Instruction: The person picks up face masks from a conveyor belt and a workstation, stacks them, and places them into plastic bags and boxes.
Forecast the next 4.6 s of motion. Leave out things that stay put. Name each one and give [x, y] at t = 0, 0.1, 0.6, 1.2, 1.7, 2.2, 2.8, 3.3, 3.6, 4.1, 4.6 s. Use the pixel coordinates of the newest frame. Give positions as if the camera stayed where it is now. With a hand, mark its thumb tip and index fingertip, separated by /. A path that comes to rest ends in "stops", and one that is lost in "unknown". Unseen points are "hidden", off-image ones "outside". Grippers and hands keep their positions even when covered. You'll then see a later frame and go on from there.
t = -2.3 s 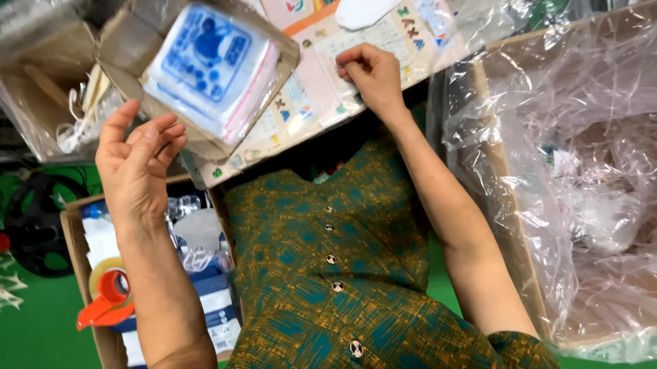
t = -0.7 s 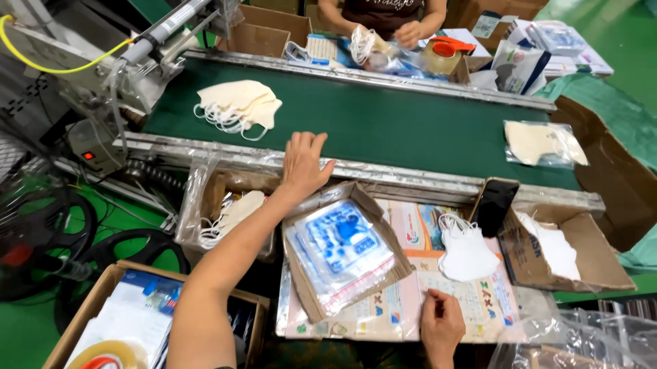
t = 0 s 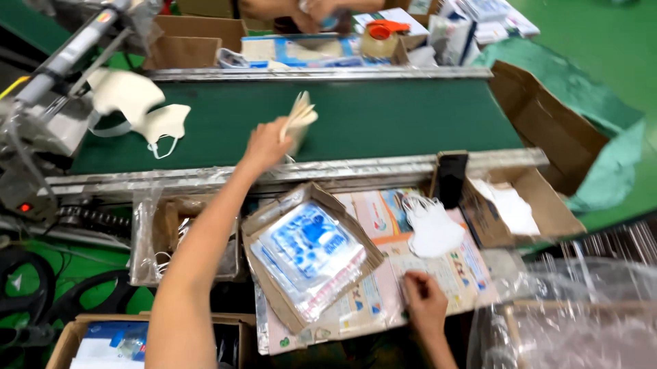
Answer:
stack of cream face masks: [299, 121] [336, 156] [463, 367] [394, 286] [399, 306] [411, 342] [436, 306] [403, 288] [397, 297] [435, 310] [429, 317]
clear plastic bag with blue print: [312, 246] [312, 246] [312, 246] [312, 246] [312, 246] [312, 246] [306, 242] [322, 260] [391, 292] [410, 313] [420, 318]
left hand: [288, 138]/[291, 122] [318, 166]/[328, 152] [341, 274]/[352, 254] [380, 305]/[377, 284] [405, 328]/[377, 274] [400, 343]/[418, 326] [329, 252]/[329, 254] [358, 267]/[358, 264] [387, 283]/[379, 245] [415, 314]/[420, 252] [431, 321]/[437, 295]
right hand: [408, 281]/[410, 276] [423, 273]/[431, 259] [439, 289]/[445, 259] [430, 300]/[484, 267] [402, 309]/[403, 282] [397, 315]/[413, 274] [421, 313]/[432, 291] [392, 290]/[399, 272] [401, 289]/[403, 273] [445, 325]/[458, 311] [434, 322]/[442, 304]

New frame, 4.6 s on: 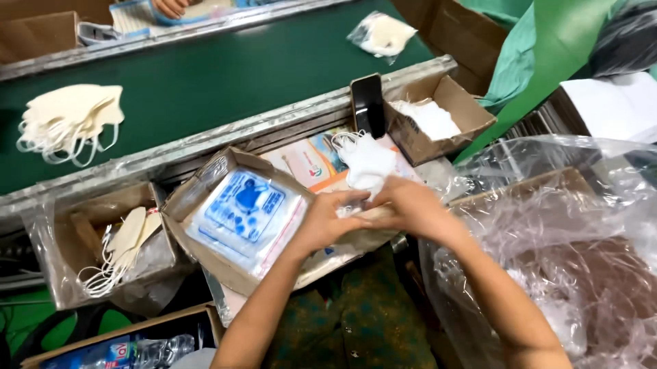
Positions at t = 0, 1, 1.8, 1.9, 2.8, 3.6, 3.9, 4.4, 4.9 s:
stack of cream face masks: [361, 224] [382, 261] [391, 246] [396, 248] [371, 252] [396, 32] stops
clear plastic bag with blue print: [357, 230] [381, 249] [391, 237] [396, 238] [370, 246] [394, 32] stops
left hand: [365, 228]/[367, 205] [384, 246]/[388, 202] [384, 230]/[376, 190] [389, 231]/[383, 191] [339, 215]/[331, 215] [231, 154]/[222, 135] [206, 133]/[195, 116] [178, 125]/[163, 103] [172, 118]/[152, 88]
right hand: [372, 230]/[377, 213] [393, 204]/[392, 196] [496, 239]/[503, 217] [445, 242]/[448, 199] [402, 226]/[425, 224] [335, 204]/[329, 203] [340, 217]/[335, 217] [348, 213]/[341, 220] [345, 218]/[343, 227]

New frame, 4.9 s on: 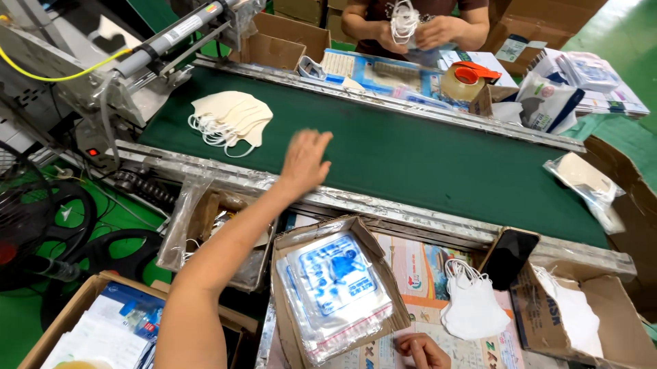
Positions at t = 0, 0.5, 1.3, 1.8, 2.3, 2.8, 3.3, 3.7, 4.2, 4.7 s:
stack of cream face masks: [232, 118] [283, 130] outside [440, 343] outside outside outside outside [444, 362] outside
clear plastic bag with blue print: [337, 279] [337, 279] [337, 279] [337, 279] [337, 279] [337, 279] [337, 279] [337, 277] [369, 305] outside
left hand: [327, 163]/[329, 134] [299, 150]/[292, 122] [373, 320]/[387, 299] outside/[414, 362] outside/[416, 344] outside/[437, 361] [377, 322]/[376, 307] [355, 288]/[353, 286] [395, 338]/[398, 328] outside
right hand: [415, 339]/[407, 346] [414, 345]/[405, 351] outside/[510, 365] outside outside outside/[438, 350] outside outside outside/[437, 358] outside

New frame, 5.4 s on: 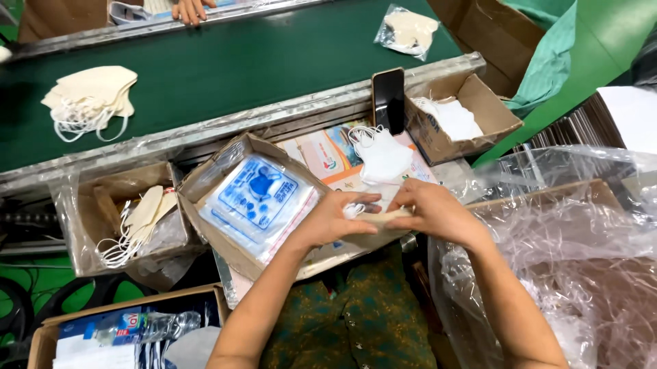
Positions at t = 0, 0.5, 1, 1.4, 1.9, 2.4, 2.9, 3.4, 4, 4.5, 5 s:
stack of cream face masks: [377, 220] [384, 240] [393, 252] [397, 238] [401, 246] [404, 272] [387, 164] [469, 8] hidden hidden hidden
clear plastic bag with blue print: [372, 225] [384, 228] [395, 238] [395, 231] [399, 239] [401, 269] [389, 158] [469, 8] hidden hidden hidden
left hand: [374, 231]/[379, 196] [379, 224]/[385, 192] [391, 239]/[398, 197] [390, 227]/[386, 186] [389, 230]/[391, 194] [361, 228]/[370, 231] [311, 176]/[298, 158] [310, 226]/[305, 209] [326, 238]/[329, 227] stops
right hand: [391, 229]/[391, 213] [408, 200]/[410, 182] [437, 194]/[444, 194] [570, 274]/[582, 257] [434, 232]/[420, 219] [463, 250]/[452, 256] [428, 151]/[437, 160] [469, 85]/[471, 74] [440, 130]/[464, 106] [447, 123]/[462, 95] [450, 120]/[457, 93]

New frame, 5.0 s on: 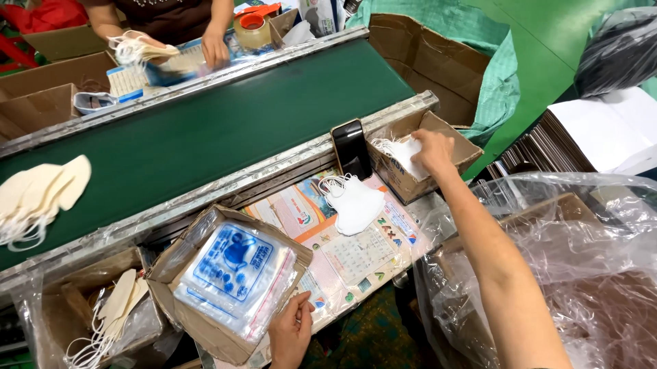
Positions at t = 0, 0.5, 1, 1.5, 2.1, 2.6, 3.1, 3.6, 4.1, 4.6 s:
bunch of white face masks: [404, 155] [425, 120] [412, 136] [404, 139] [363, 191] [346, 210] stops
single white face mask: hidden hidden hidden hidden [447, 104] [410, 161] stops
stack of cream face masks: [43, 195] [43, 195] [43, 195] [43, 195] [43, 195] [43, 195] [104, 166] [302, 280] [298, 279] [261, 313]
single cream face mask: hidden hidden hidden hidden hidden hidden hidden hidden [390, 257] [88, 332]
left hand: [306, 306]/[307, 294] [307, 307]/[308, 295] [311, 301]/[312, 285] [398, 144]/[377, 138] [356, 190]/[342, 184] [246, 141]/[204, 114] [119, 170]/[103, 155] [288, 251]/[300, 240] [304, 294]/[298, 268] [279, 318]/[283, 291]
right hand: [413, 158]/[414, 132] [451, 110]/[452, 106] [435, 124]/[438, 117] [431, 128]/[436, 116] [468, 103]/[471, 98] [419, 151]/[426, 129] [352, 190]/[349, 176] [277, 241]/[228, 225] [363, 234]/[365, 230] [263, 290]/[258, 248]

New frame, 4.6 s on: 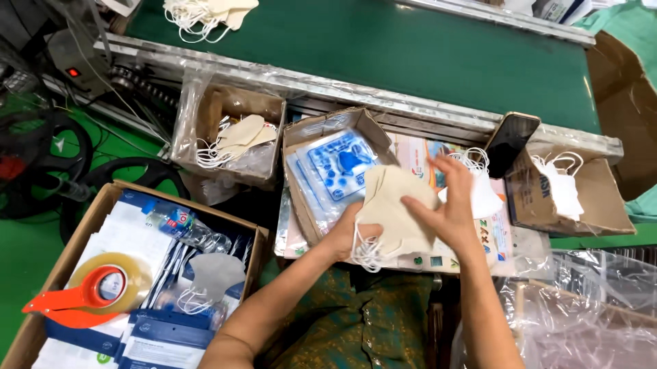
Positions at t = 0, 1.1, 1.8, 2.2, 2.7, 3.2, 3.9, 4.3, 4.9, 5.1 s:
stack of cream face masks: [396, 210] [421, 239] [421, 223] [444, 230] [428, 206] [449, 230] [435, 252] [443, 265] [451, 272] [455, 269]
clear plastic bag with blue print: [343, 167] [343, 167] [343, 167] [343, 161] [364, 171] [432, 239] [425, 252] [445, 253] [442, 266] [447, 263]
left hand: [381, 227]/[392, 210] [423, 247]/[424, 225] [392, 203]/[393, 191] [361, 173]/[361, 175] [382, 188]/[383, 180] [440, 255]/[454, 219] [431, 255]/[450, 227] [443, 243]/[456, 210] [446, 251]/[455, 209] [453, 250]/[463, 218]
right hand: [403, 195]/[433, 159] [423, 253]/[433, 228] [409, 236]/[415, 220] [428, 240]/[438, 225] [415, 216]/[422, 204] [450, 241]/[461, 233] [448, 257]/[449, 239] [496, 237]/[504, 225] outside outside

